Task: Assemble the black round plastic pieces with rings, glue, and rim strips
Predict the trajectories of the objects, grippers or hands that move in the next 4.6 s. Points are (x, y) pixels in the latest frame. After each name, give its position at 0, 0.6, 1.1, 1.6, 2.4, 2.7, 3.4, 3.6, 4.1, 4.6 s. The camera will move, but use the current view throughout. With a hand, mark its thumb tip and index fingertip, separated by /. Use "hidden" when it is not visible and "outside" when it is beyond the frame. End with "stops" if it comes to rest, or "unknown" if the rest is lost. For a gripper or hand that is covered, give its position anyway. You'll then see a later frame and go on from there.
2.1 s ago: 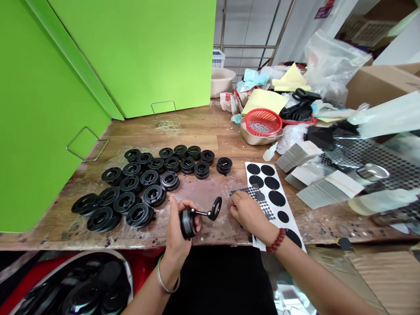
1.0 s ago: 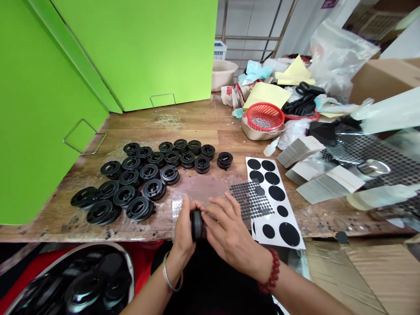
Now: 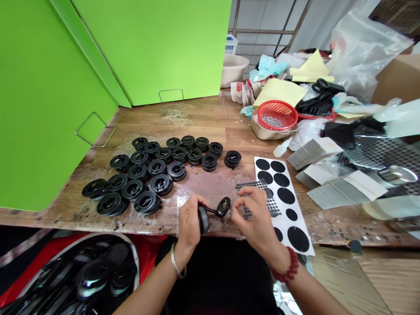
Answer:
black round plastic piece with hinged ring: (203, 219) (210, 225) (212, 226) (202, 222) (200, 209) (195, 209) (195, 211) (194, 210) (193, 209) (200, 214)
left hand: (195, 191)/(206, 208) (205, 201)/(213, 216) (209, 202)/(214, 217) (196, 191)/(206, 209) (194, 182)/(201, 201) (186, 180)/(195, 202) (188, 186)/(192, 204) (189, 186)/(192, 203) (189, 185)/(192, 203) (192, 188)/(199, 205)
right hand: (238, 205)/(235, 209) (230, 213)/(224, 219) (230, 214)/(227, 218) (228, 223)/(218, 221) (239, 187)/(237, 192) (238, 185)/(236, 189) (215, 232)/(200, 221) (235, 203)/(229, 205) (240, 193)/(237, 194) (220, 202)/(216, 208)

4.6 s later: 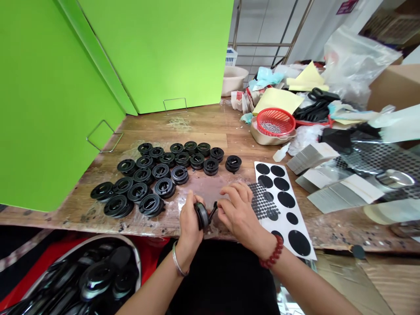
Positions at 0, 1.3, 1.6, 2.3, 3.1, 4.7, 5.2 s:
black round plastic piece with hinged ring: (201, 215) (211, 242) (190, 205) (200, 176) stops
clear sheet of small black dots: (260, 200) (260, 200) (260, 200) (260, 200) (260, 200) (406, 135) (328, 99)
black round plastic piece: (233, 164) (233, 164) (233, 164) (234, 162) (225, 156) stops
left hand: (194, 189)/(201, 206) (202, 214)/(214, 215) (173, 183)/(186, 189) (205, 218)/(209, 203) (176, 214)/(181, 199) unknown
right hand: (221, 203)/(217, 209) (215, 206)/(204, 199) (190, 208)/(184, 186) (240, 165)/(237, 162) (233, 164)/(230, 154) outside (343, 82)/(352, 71)

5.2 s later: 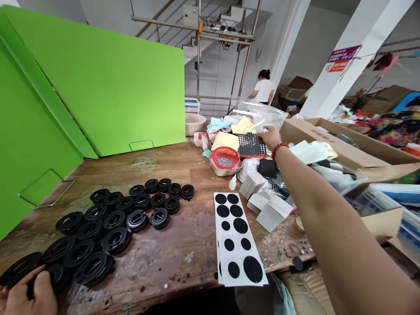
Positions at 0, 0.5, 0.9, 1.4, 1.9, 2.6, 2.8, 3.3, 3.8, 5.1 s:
black round plastic piece with hinged ring: (160, 218) (160, 218) (160, 218) (160, 217) (160, 256) (165, 258) (165, 261) stops
clear sheet of small black dots: (252, 144) (250, 166) stops
black round plastic piece: (172, 205) (172, 205) (172, 205) (180, 231) (182, 236) (186, 244) stops
black round plastic piece: (188, 192) (188, 192) (188, 192) (188, 192) (188, 192) (185, 196) (180, 223) stops
black round plastic piece: (175, 190) (175, 190) (175, 190) (175, 190) (175, 190) (175, 190) (175, 190) (186, 201) (196, 224) (196, 224)
black round plastic piece: (158, 200) (158, 200) (158, 200) (158, 200) (158, 200) (158, 200) (158, 200) (162, 208) (163, 238) (167, 237)
black round plastic piece: (165, 185) (165, 185) (165, 185) (165, 185) (165, 185) (165, 185) (165, 185) (165, 185) (163, 186) (191, 206)
black round plastic piece: (137, 220) (137, 220) (137, 220) (137, 220) (137, 220) (137, 220) (137, 220) (137, 220) (137, 220) (148, 240)
right hand: (256, 133)/(259, 128) (245, 148)/(250, 145) (178, 207)/(172, 210) (187, 233)/(181, 233) (164, 231)/(162, 227) (187, 204)/(180, 193) (179, 217)/(175, 208) (192, 207)/(189, 204) (159, 193)/(163, 189) (147, 200)/(150, 196)

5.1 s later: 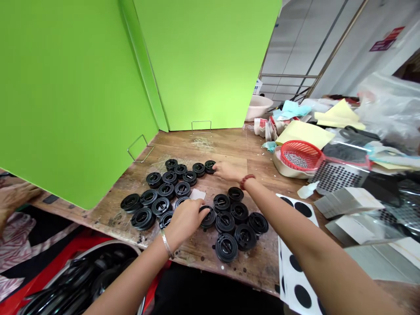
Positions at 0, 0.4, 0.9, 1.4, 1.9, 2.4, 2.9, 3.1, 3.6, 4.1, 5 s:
small white glue bottle: (307, 190) (307, 190) (307, 190) (308, 189) (266, 232) (258, 233) (246, 233) (243, 231) (242, 229) (242, 231) (233, 255)
black round plastic piece: (210, 166) (227, 174) (236, 194) stops
black round plastic piece: (207, 216) (209, 218) (211, 220) (214, 223) (206, 216) stops
left hand: (207, 209)/(206, 205) (223, 205)/(223, 195) (241, 200)/(242, 192) (225, 225)/(224, 214) (222, 261)/(217, 233) (224, 261)/(218, 239) stops
right hand: (208, 179)/(210, 176) (219, 175)/(223, 173) (271, 199)/(270, 194) (301, 190)/(306, 186) (264, 243)/(259, 229) (260, 236)/(258, 233) (245, 230)/(246, 231) (244, 228)/(244, 231) (241, 227)/(242, 229) (241, 230)/(244, 234) (231, 254)/(233, 258)

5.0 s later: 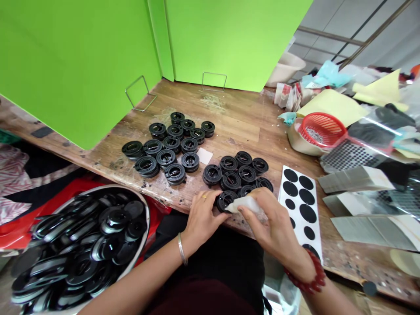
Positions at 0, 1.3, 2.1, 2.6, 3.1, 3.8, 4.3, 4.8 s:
black round plastic piece with hinged ring: (227, 202) (218, 200) stops
small white glue bottle: (246, 206) (286, 187) (269, 184) (277, 180) (287, 191) (286, 195) (271, 171) (255, 163)
left hand: (226, 212)/(224, 194) (218, 211)/(212, 185) (221, 212)/(213, 188) (217, 210)/(210, 189) (204, 201)/(205, 186) (199, 191)/(200, 177) (203, 181)/(202, 169) (204, 183)/(202, 169)
right hand: (244, 204)/(245, 208) (288, 182)/(282, 188) (268, 184)/(271, 192) (275, 178)/(282, 188) (285, 191)/(290, 199) (283, 193)/(286, 202) (272, 167)/(269, 173) (255, 161)/(259, 170)

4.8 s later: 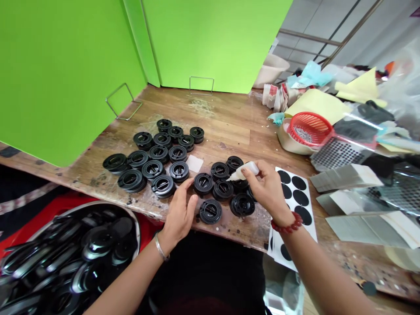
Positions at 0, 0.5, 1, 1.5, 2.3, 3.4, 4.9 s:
small white glue bottle: (245, 171) (242, 185) (231, 171) (229, 165) (214, 178) (241, 156) (230, 164)
right hand: (245, 169)/(249, 177) (241, 183)/(249, 193) (230, 171)/(234, 177) (228, 161)/(230, 166) (213, 176)/(219, 183) (241, 151)/(240, 155) (230, 163)/(233, 169)

